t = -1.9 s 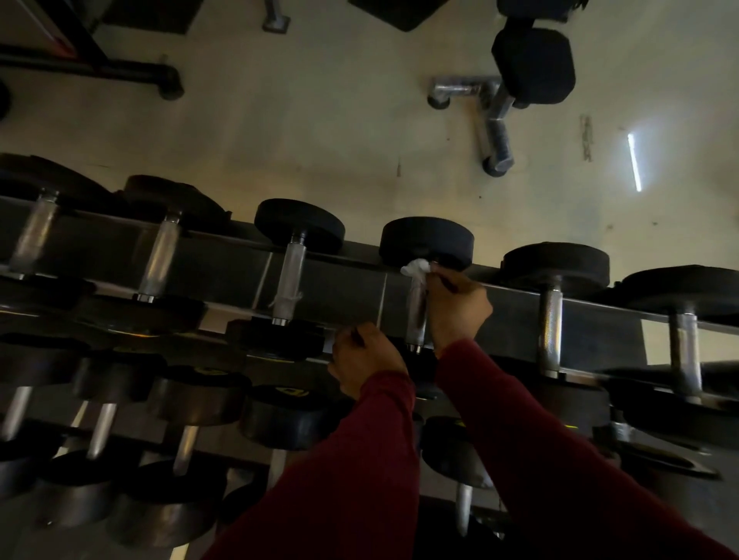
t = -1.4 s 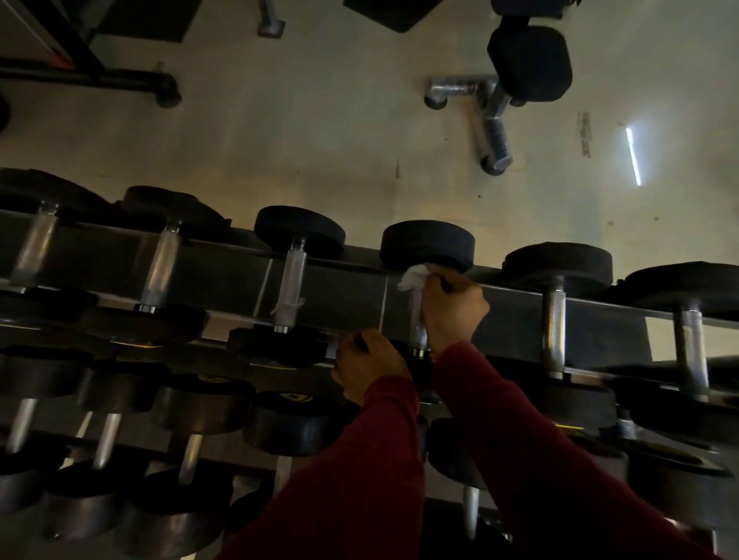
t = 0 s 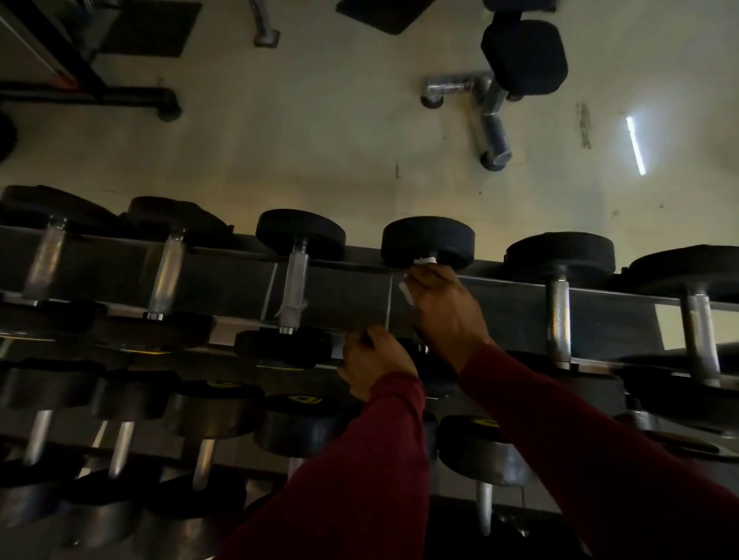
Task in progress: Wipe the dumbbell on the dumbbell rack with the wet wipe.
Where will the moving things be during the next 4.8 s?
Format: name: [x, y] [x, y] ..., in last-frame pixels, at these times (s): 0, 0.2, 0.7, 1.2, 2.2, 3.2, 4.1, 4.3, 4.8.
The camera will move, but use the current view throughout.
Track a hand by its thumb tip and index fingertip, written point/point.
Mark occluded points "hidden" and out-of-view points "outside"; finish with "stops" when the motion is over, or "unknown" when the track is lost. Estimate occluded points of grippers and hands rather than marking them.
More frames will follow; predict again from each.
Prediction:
white wet wipe: [409, 284] [419, 262] [424, 269] [433, 304] [407, 326] [455, 318] [486, 294] [469, 312] [432, 305]
left hand: [369, 331]/[368, 328] [370, 329]/[368, 328] [369, 330]/[368, 328] [370, 330]/[371, 327] [369, 331]/[368, 326] [444, 346]/[430, 346] [446, 397]/[456, 353] [469, 380]/[454, 356] [384, 304]/[383, 315]
right hand: [413, 303]/[411, 276] [406, 311]/[412, 287] [446, 282]/[442, 282] [434, 312]/[435, 323] [417, 326]/[402, 324] [478, 309]/[464, 308] [496, 305]/[491, 294] [489, 314]/[483, 307] [439, 296]/[445, 311]

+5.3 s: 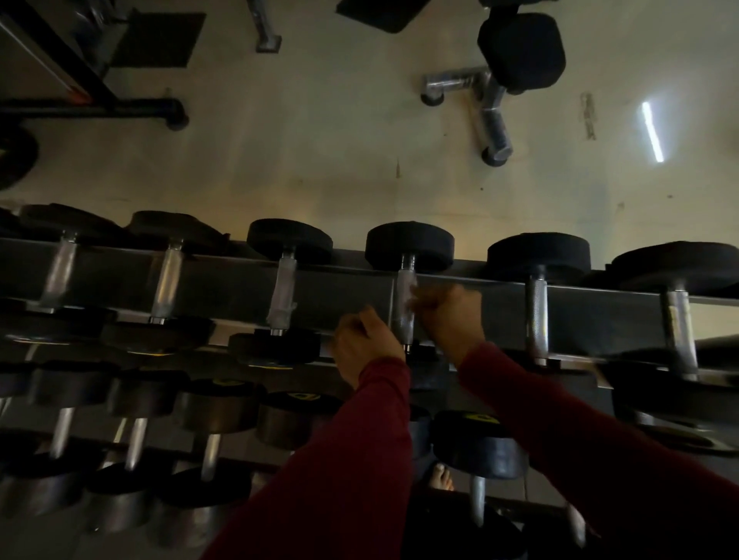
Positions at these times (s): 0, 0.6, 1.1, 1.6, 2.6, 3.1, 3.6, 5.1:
white wet wipe: [409, 300] [407, 335] [576, 365] [537, 349] [534, 347] [535, 348] [531, 354] [554, 282]
left hand: [361, 307]/[368, 315] [359, 308]/[365, 315] [458, 333]/[454, 339] [494, 337]/[483, 339] [493, 334]/[486, 338] [492, 335]/[492, 336] [491, 341]/[489, 339] [494, 333]/[489, 339]
right hand: [415, 301]/[412, 299] [419, 330]/[402, 327] [596, 367]/[590, 352] [550, 344]/[559, 339] [548, 347]/[553, 339] [549, 352]/[552, 345] [540, 353]/[539, 348] [546, 289]/[551, 295]

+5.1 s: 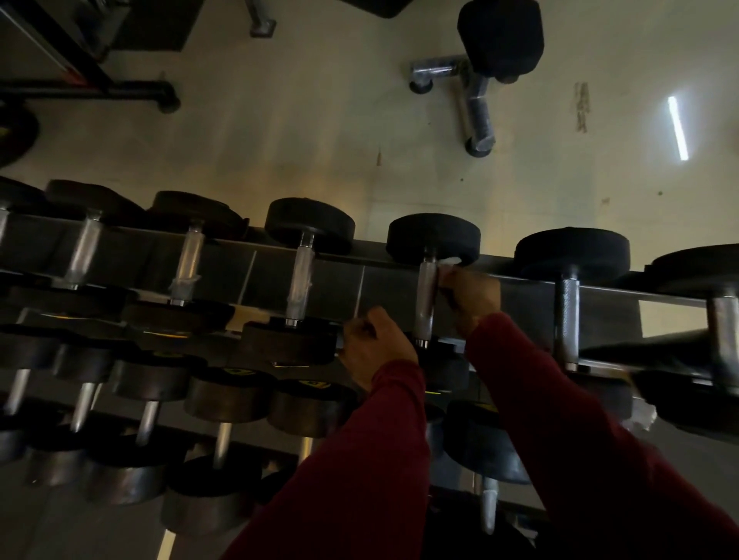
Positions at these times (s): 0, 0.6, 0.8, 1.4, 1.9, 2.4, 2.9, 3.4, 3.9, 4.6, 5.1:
white wet wipe: [446, 264] [424, 267] [411, 278] [398, 291] [443, 264] [435, 300] [426, 315] [410, 317] [427, 322] [532, 281] [514, 286]
left hand: [368, 311]/[374, 319] [370, 311]/[375, 317] [370, 312]/[376, 316] [371, 311]/[376, 317] [373, 309]/[382, 320] [372, 310]/[380, 319] [371, 311]/[379, 319] [370, 310]/[375, 316] [375, 309]/[382, 315] [456, 361]/[456, 349] [447, 388]/[452, 345]
right hand: [439, 271]/[441, 277] [438, 278]/[431, 281] [429, 292]/[418, 273] [417, 296]/[416, 282] [447, 266]/[442, 282] [438, 298]/[445, 319] [430, 320]/[442, 322] [423, 320]/[418, 316] [441, 320]/[429, 310] [529, 293]/[525, 267] [532, 292]/[518, 277]

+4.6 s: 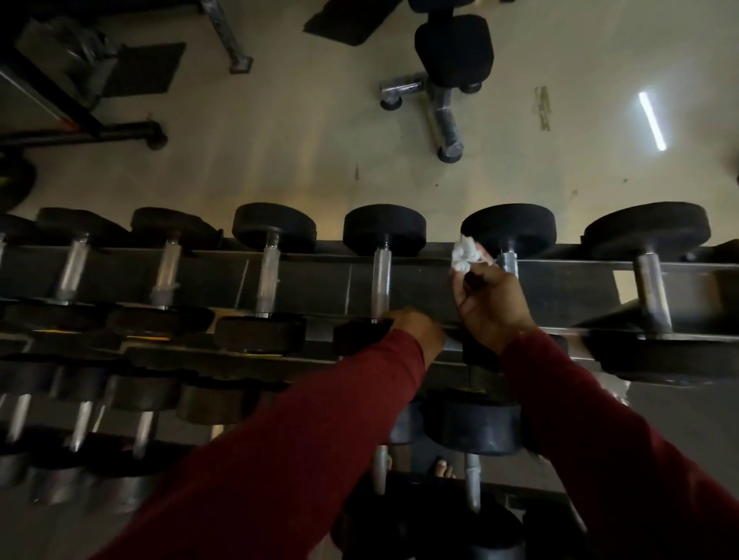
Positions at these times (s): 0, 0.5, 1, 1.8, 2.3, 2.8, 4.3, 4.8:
white wet wipe: [466, 254] [448, 258] [395, 265] [391, 281] [398, 294] [405, 309] [511, 325] [505, 292]
left hand: [410, 335]/[412, 327] [402, 359]/[404, 320] [349, 294]/[345, 299] [350, 301]/[353, 294] [340, 299]/[340, 292] [355, 295]/[359, 297] [453, 313]/[441, 318] [455, 312]/[450, 313]
right hand: [464, 265]/[462, 244] [462, 262]/[451, 251] [396, 267]/[398, 263] [389, 278]/[392, 288] [372, 303]/[373, 306] [412, 302]/[403, 299] [524, 317]/[526, 319] [496, 297]/[499, 297]

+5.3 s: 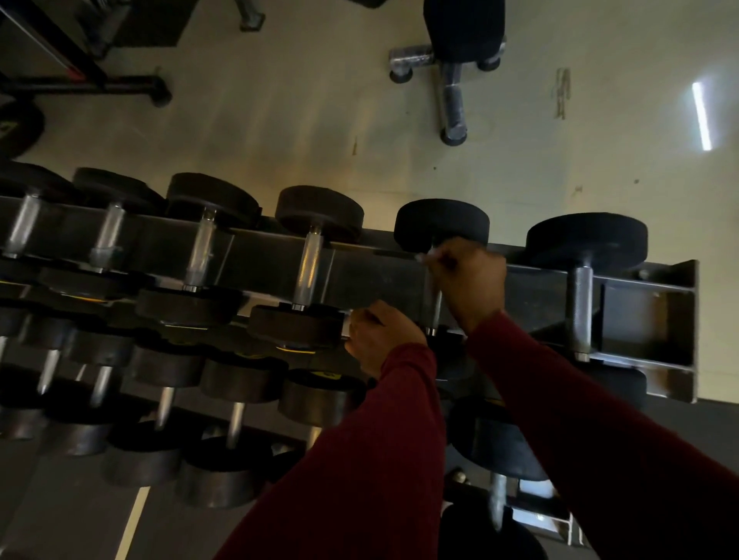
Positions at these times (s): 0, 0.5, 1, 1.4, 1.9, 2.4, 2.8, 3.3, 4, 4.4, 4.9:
white wet wipe: [425, 256] [450, 255] [452, 253] [448, 254] [444, 254] [439, 255] [430, 310] [427, 305] [416, 268] [416, 280] [444, 273]
right hand: [429, 255]/[437, 261] [448, 261]/[451, 264] [447, 263]/[454, 261] [427, 255]/[424, 253] [419, 262]/[417, 260] [445, 259]/[445, 258] [441, 303]/[445, 307] [437, 303]/[443, 307] [425, 260]/[430, 264] [430, 283]/[424, 279] [447, 285]/[445, 290]

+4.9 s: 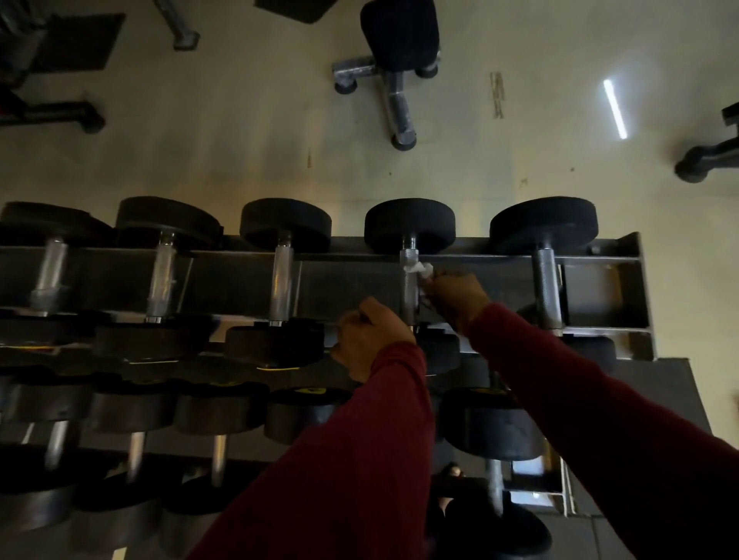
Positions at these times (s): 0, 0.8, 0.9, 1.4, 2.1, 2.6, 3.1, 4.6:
white wet wipe: [419, 270] [569, 318] [574, 322] [550, 323] [548, 324] [547, 324] [547, 248] [553, 275]
left hand: [360, 305]/[368, 313] [515, 326]/[512, 322] [544, 321]/[537, 325] [492, 315]/[484, 319] [501, 314]/[505, 315] [502, 313]/[501, 314] [502, 311]/[499, 314] [503, 310]/[510, 313]
right hand: [423, 282]/[422, 286] [588, 312]/[573, 306] [585, 315]/[587, 320] [559, 310]/[557, 309] [546, 320]/[551, 313] [560, 317]/[569, 312] [558, 252]/[568, 251] [566, 285]/[566, 275]

